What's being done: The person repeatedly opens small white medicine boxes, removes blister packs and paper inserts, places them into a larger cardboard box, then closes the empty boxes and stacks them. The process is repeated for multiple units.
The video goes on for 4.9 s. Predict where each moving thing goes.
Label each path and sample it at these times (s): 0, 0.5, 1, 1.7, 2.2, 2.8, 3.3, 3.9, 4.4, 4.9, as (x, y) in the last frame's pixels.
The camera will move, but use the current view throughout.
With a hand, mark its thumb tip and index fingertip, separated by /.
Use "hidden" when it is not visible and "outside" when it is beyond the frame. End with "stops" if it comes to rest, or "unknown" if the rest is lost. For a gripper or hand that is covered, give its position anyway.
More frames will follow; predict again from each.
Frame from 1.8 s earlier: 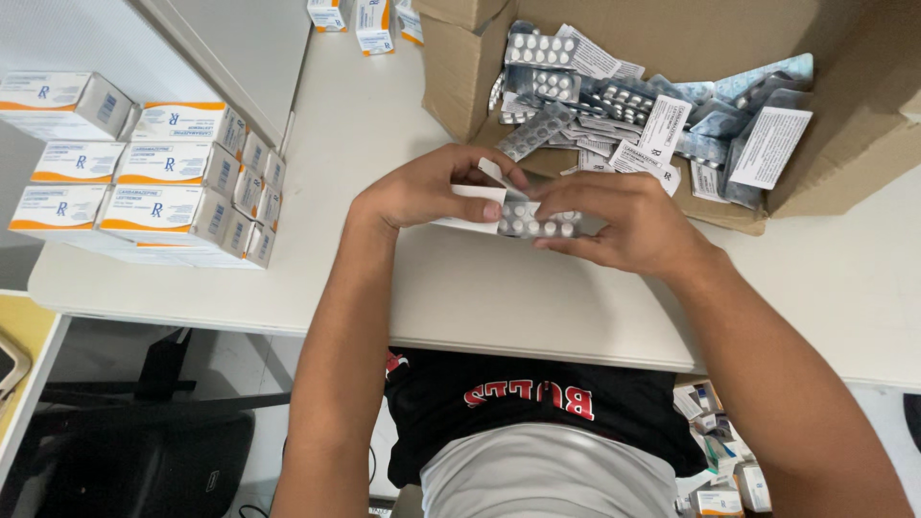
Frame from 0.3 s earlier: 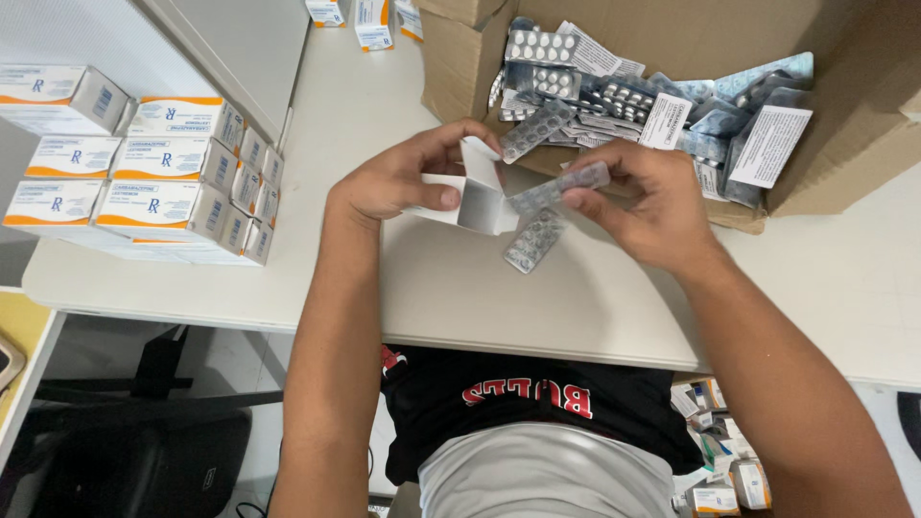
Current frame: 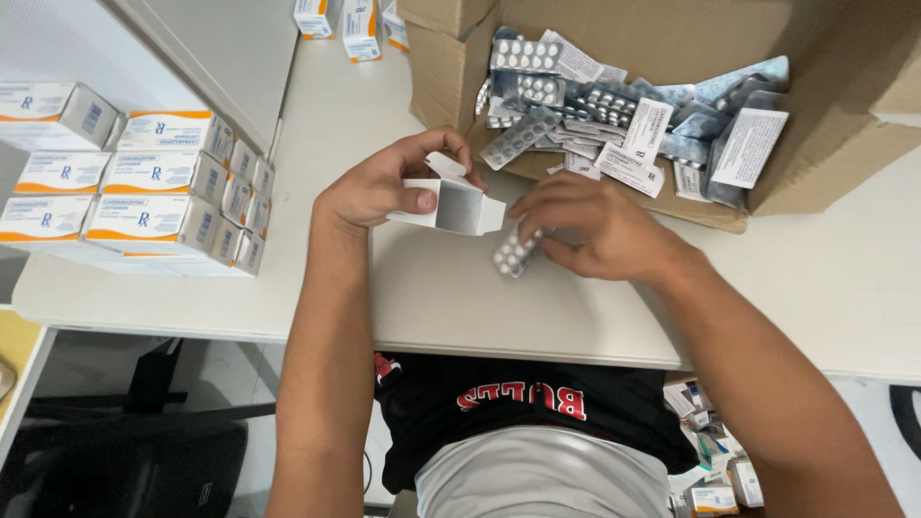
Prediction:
small white medicine box: (449, 206) (455, 206) (473, 221) (474, 187) (467, 194) (467, 203) (471, 219) (440, 200) (441, 218) (467, 217)
silver blister pack of white pills: (518, 248) (491, 251) (491, 251) (491, 251) (491, 251) (491, 251) (491, 251) (495, 248) (517, 242) (520, 203)
folded paper leaflet: (646, 129) (645, 126) (640, 123) (583, 155) (512, 194) (502, 206) (488, 222) (448, 205) (446, 223) (480, 224)
left hand: (433, 210)/(464, 167) (445, 214)/(469, 173) (467, 230)/(491, 184) (471, 220)/(473, 147) (480, 211)/(489, 149) (461, 216)/(488, 148) (454, 232)/(492, 162) (414, 209)/(464, 139) (406, 227)/(467, 159) (460, 215)/(498, 164)
right hand: (541, 247)/(524, 235) (626, 185)/(637, 156) (636, 157)/(646, 91) (603, 153)/(616, 122) (539, 191)/(548, 161) (552, 208)/(557, 211) (520, 247)/(508, 239) (525, 231)/(528, 219) (516, 243)/(509, 232) (552, 198)/(552, 196)

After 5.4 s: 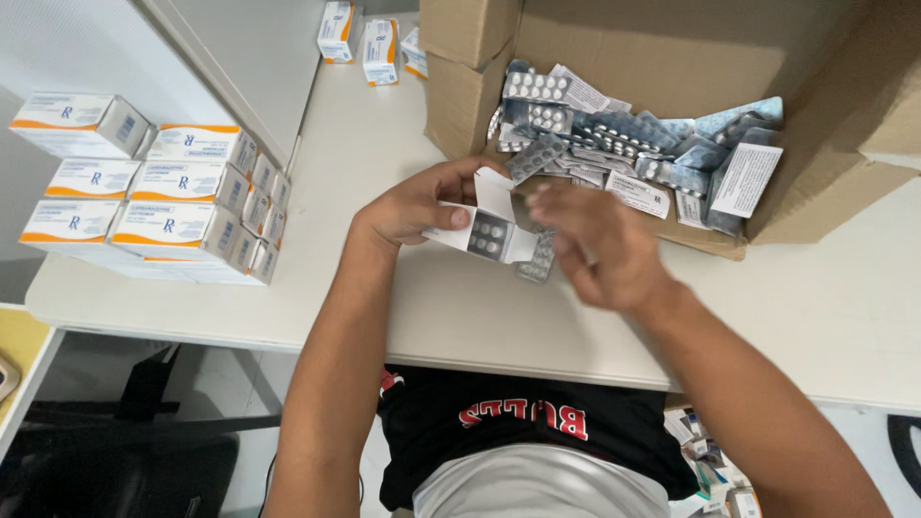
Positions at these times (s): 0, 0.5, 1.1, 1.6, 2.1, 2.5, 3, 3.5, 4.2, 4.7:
small white medicine box: (478, 230) (465, 226) (489, 221) (511, 202) stops
silver blister pack with bluish foil: (538, 258) (535, 243) (532, 227) (527, 205) (526, 203) (525, 213) stops
silver blister pack of white pills: hidden hidden hidden hidden (623, 124) (607, 131) (629, 124) (638, 130) (655, 145) (682, 88)
silver blister pack with bluish foil: hidden hidden hidden hidden hidden hidden (635, 93) (663, 67) (723, 72) (763, 67)
folded paper leaflet: hidden hidden hidden hidden hidden hidden hidden (648, 104) (653, 117) (638, 145)
left hand: (465, 223)/(508, 180) (441, 216)/(497, 171) (495, 222)/(510, 163) (506, 192)/(518, 154) (500, 191)/(517, 152) (499, 201)/(519, 162) stops
right hand: (556, 241)/(534, 221) (527, 275)/(518, 257) (570, 197)/(577, 187) (596, 180)/(594, 170) (642, 146)/(640, 112) (640, 144)/(641, 126) (657, 114)/(666, 102) (671, 103)/(680, 81) (668, 104)/(695, 79) (708, 80)/(720, 81)

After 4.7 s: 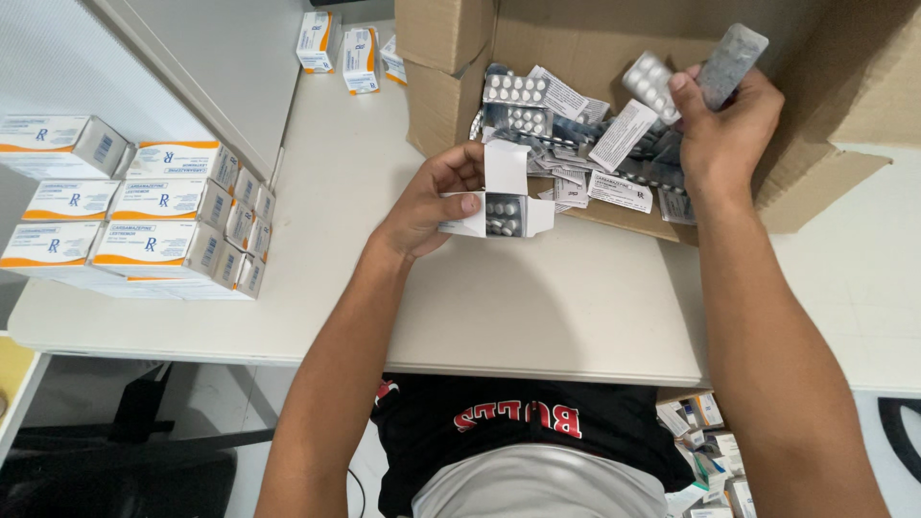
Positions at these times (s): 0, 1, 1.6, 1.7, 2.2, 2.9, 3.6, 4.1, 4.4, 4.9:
small white medicine box: (492, 211) (460, 193) (461, 194) (452, 192) (436, 195) (462, 210) (462, 203) (462, 211) (462, 214) (518, 234)
silver blister pack with bluish foil: (505, 214) (465, 197) (467, 198) (456, 196) (439, 199) (465, 214) (463, 208) (466, 215) (467, 218) (531, 237)
silver blister pack of white pills: (655, 88) (556, 271) (543, 277) (546, 280) (555, 285) (555, 285) (555, 285) (555, 285) (555, 285) (563, 281)
silver blister pack with bluish foil: (730, 65) (554, 263) (542, 275) hidden hidden hidden hidden hidden hidden hidden
silver blister pack of white pills: (515, 157) (515, 157) (515, 157) (515, 157) (498, 160) (559, 281) (553, 283) (553, 283) (553, 283) (563, 278)
silver blister pack of white pills: hidden hidden hidden hidden hidden hidden (547, 146) (555, 281) (553, 279) (569, 276)
left hand: (477, 203)/(497, 161) (424, 181)/(470, 124) (424, 185)/(469, 130) (413, 182)/(462, 127) (388, 184)/(445, 124) (430, 195)/(476, 144) (426, 192)/(473, 136) (430, 199)/(477, 150) (433, 201)/(483, 150) (509, 227)/(520, 191)
right hand: (679, 79)/(690, 80) (559, 301)/(576, 252) (540, 302)/(541, 256) (537, 297)/(537, 243) (514, 181)/(495, 155) (568, 294)/(574, 255) (563, 139)/(564, 125) (587, 283)/(586, 272) (570, 307)/(575, 270) (571, 303)/(582, 264)

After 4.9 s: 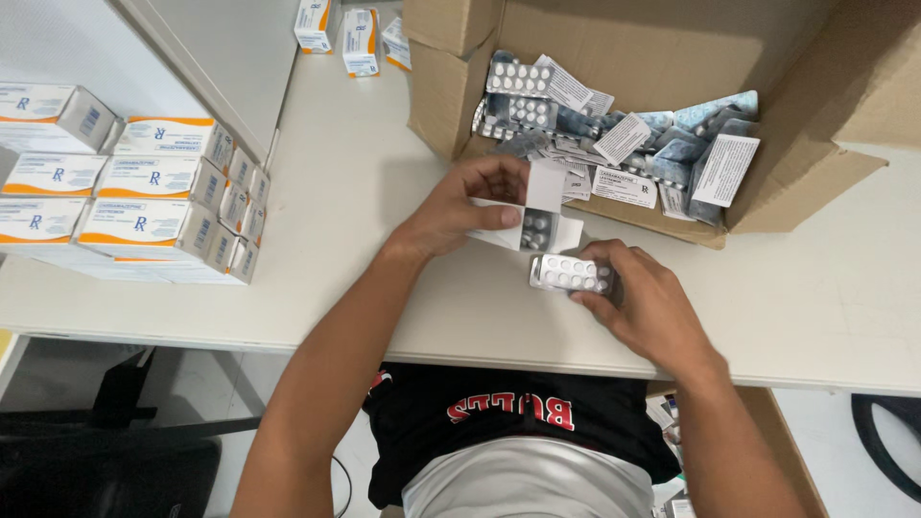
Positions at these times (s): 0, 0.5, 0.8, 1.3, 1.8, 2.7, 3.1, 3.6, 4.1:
small white medicine box: (524, 226) (525, 227) (522, 230) (514, 266) (516, 254) (516, 243) (516, 245) stops
silver blister pack with bluish foil: (537, 230) (538, 231) (534, 235) (525, 277) (526, 267) (528, 250) (527, 253) stops
silver blister pack of white pills: (567, 276) (585, 276) (579, 273) (584, 269) (588, 270) (599, 275) (582, 280) stops
silver blister pack of white pills: (568, 273) (594, 272) (604, 265) (585, 266) (592, 258) (602, 248) (597, 248) (595, 257) (597, 269)
silver blister pack of white pills: (573, 272) (601, 270) (609, 264) (588, 267) (593, 258) (607, 259) (611, 261) (605, 261) (605, 273)
left hand: (516, 218)/(528, 182) (517, 215)/(536, 181) (511, 224)/(535, 184) (504, 266)/(539, 214) (513, 266)/(539, 213) (511, 249)/(535, 201) (509, 251)/(536, 205) stops
right hand: (574, 299)/(586, 260) (594, 288)/(608, 247) (601, 283)/(610, 251) (593, 276)/(617, 256) (528, 276)/(543, 263) (618, 281)/(624, 248) (614, 285)/(632, 265) (604, 284)/(627, 266) (607, 295)/(621, 275)

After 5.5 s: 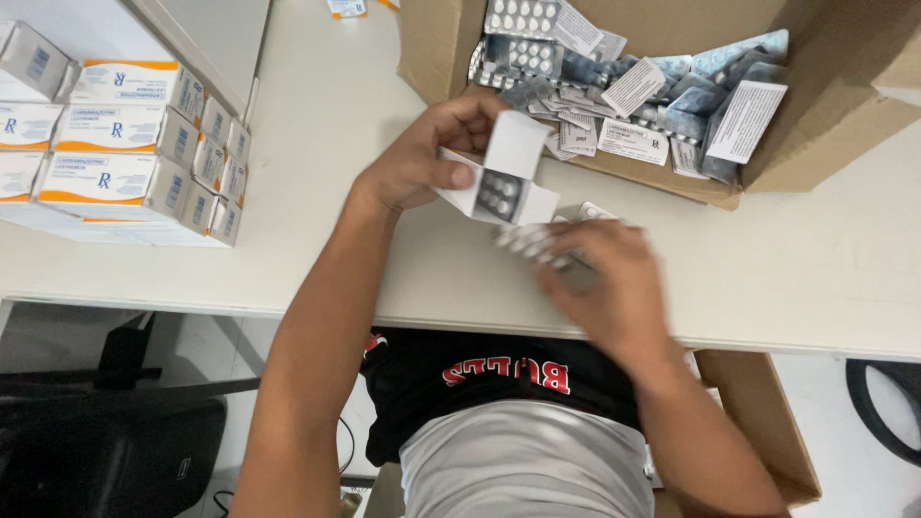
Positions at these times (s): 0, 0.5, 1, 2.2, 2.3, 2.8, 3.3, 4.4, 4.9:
small white medicine box: (489, 189) (488, 188) (490, 186) (481, 181) (485, 184) (505, 193) (480, 167) (478, 175) (479, 176)
silver blister pack of white pills: (587, 216) (602, 240) (603, 239) (485, 281) (501, 287) (571, 272) (470, 175) stops
silver blister pack of white pills: (532, 245) (493, 267) (493, 267) (509, 270) (525, 275) (564, 243) (509, 175) hidden hidden
silver blister pack of white pills: (532, 242) (503, 254) (503, 254) (511, 267) (527, 270) (577, 248) (512, 171) hidden hidden
left hand: (471, 180)/(510, 125) (476, 184)/(512, 132) (476, 183)/(511, 129) (462, 170)/(504, 121) (472, 174)/(508, 123) (507, 189)/(524, 154) (486, 136)/(510, 124) (467, 169)/(493, 114) (468, 168)/(495, 113)
right hand: (545, 275)/(556, 253) (626, 259)/(641, 236) (618, 260)/(628, 241) (523, 291)/(526, 261) (540, 295)/(544, 266) (582, 273)/(601, 244) (513, 198)/(520, 153) (514, 173)/(522, 155) (506, 174)/(521, 158)

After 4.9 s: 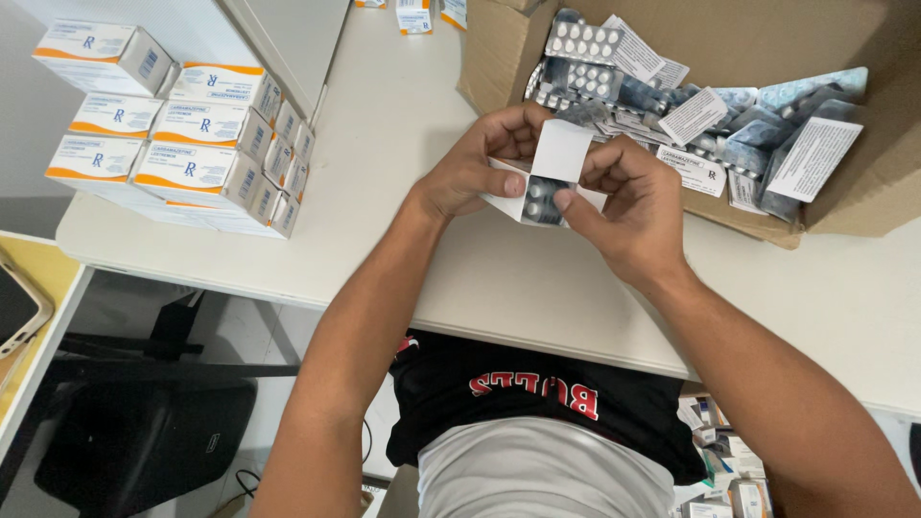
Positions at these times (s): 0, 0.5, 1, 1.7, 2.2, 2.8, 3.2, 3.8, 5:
small white medicine box: (532, 194) (541, 190) (483, 112) (484, 114) (476, 109) (507, 137) (524, 158) (522, 196) (528, 200)
silver blister pack of white pills: (544, 200) (551, 196) (490, 116) (492, 115) (483, 107) (514, 141) (533, 162) (530, 202) (536, 207)
small bunch of pill blister packs: hidden (584, 34) (584, 34) (593, 34) (570, 231) (576, 255) (572, 255) (582, 277) (588, 277)
left hand: (523, 186)/(554, 135) (532, 182)/(554, 135) (438, 102)/(495, 49) (445, 96)/(491, 50) (429, 97)/(489, 40) (471, 119)/(522, 62) (501, 139)/(544, 86) (503, 181)/(560, 127) (511, 184)/(570, 134)
right hand: (559, 195)/(576, 180) (555, 192)/(573, 167) (655, 53)/(655, 21) (624, 47)/(628, 30) (617, 243)/(607, 229) (599, 261)/(609, 234) (575, 281)/(580, 245) (591, 300)/(603, 259) (597, 300)/(607, 275)

